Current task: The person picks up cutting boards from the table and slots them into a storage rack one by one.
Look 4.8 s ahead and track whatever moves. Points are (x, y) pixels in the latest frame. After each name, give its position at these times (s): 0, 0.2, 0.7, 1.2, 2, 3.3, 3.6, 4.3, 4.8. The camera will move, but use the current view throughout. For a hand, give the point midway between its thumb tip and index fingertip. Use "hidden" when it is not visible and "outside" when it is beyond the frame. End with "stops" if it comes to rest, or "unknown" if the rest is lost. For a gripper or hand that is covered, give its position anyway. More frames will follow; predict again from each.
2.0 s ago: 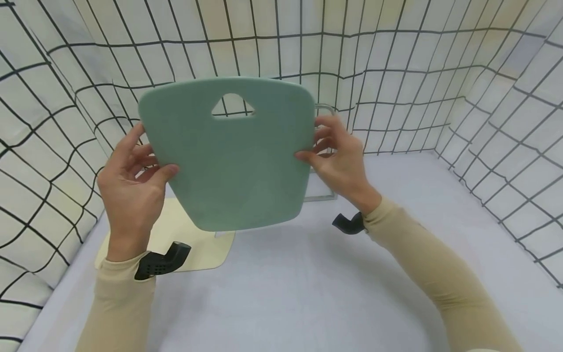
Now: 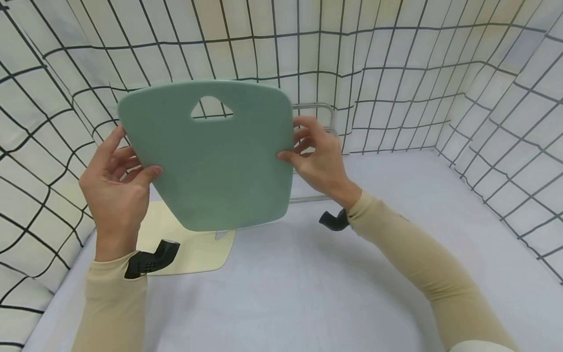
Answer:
green cutting board: (213, 158) (212, 159) (207, 158) (203, 157) (200, 156) (187, 153) (183, 151) (173, 146) (169, 144)
left hand: (135, 147) (133, 147) (129, 146) (123, 146) (121, 147) (106, 142) (99, 140) (89, 133) (86, 132)
right hand: (273, 140) (272, 140) (268, 140) (263, 140) (260, 140) (247, 136) (244, 135) (235, 131) (230, 129)

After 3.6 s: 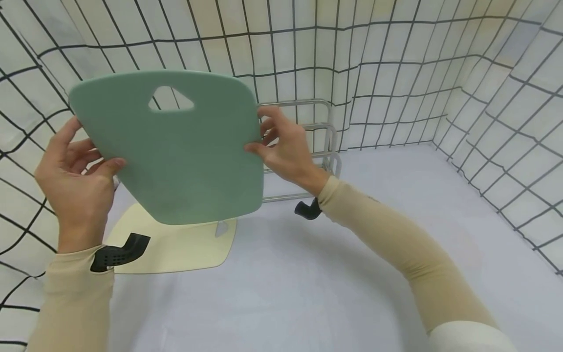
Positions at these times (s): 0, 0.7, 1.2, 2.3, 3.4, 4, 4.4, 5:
green cutting board: (179, 150) (170, 144) (166, 143) (157, 131) (155, 122) (156, 120) (160, 117) (164, 113)
left hand: (96, 139) (85, 133) (82, 131) (69, 119) (72, 109) (75, 107) (80, 103) (86, 101)
right hand: (240, 132) (232, 128) (227, 126) (219, 115) (215, 107) (214, 104) (217, 103) (220, 99)

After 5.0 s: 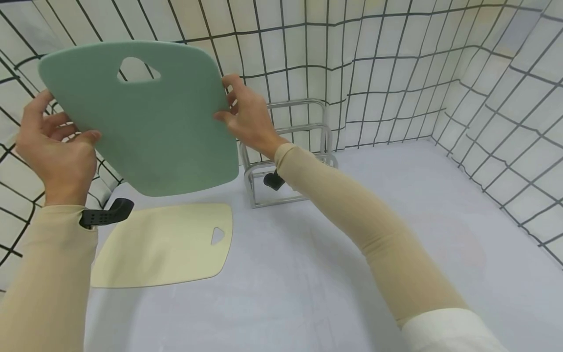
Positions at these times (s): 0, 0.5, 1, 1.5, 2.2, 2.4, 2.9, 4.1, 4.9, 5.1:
green cutting board: (149, 119) (154, 115) (159, 111) (163, 110) (167, 106) (169, 106) (174, 104) (190, 102) (204, 98) (205, 97)
left hand: (65, 110) (71, 103) (78, 99) (84, 98) (90, 96) (91, 96) (97, 95) (117, 93) (132, 90) (135, 89)
right hand: (208, 102) (213, 99) (219, 94) (222, 93) (225, 89) (226, 89) (231, 86) (244, 81) (257, 79) (260, 77)

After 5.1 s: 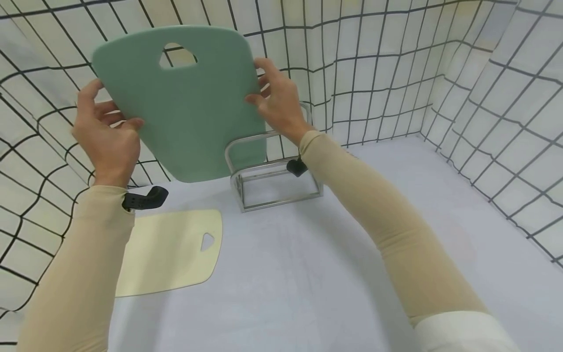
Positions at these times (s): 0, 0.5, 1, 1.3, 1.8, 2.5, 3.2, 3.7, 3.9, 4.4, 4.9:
green cutting board: (185, 105) (195, 103) (203, 101) (207, 101) (214, 101) (222, 101) (230, 99) (236, 99) (237, 98) (243, 99) (250, 99)
left hand: (112, 100) (123, 96) (131, 96) (136, 95) (143, 93) (153, 92) (161, 90) (167, 90) (170, 89) (175, 89) (183, 91)
right hand: (239, 83) (246, 79) (253, 77) (257, 76) (263, 75) (270, 75) (278, 73) (283, 73) (285, 72) (290, 74) (295, 74)

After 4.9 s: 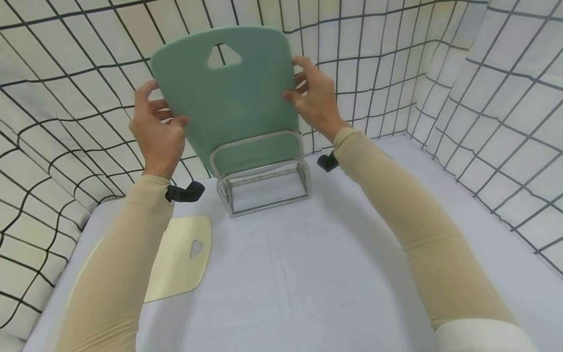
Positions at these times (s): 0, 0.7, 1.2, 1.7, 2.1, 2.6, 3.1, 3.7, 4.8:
green cutting board: (230, 105) (236, 106) (237, 108) (238, 110) stops
left hand: (163, 99) (169, 100) (170, 101) (173, 103) stops
right hand: (275, 78) (280, 81) (281, 82) (281, 84) stops

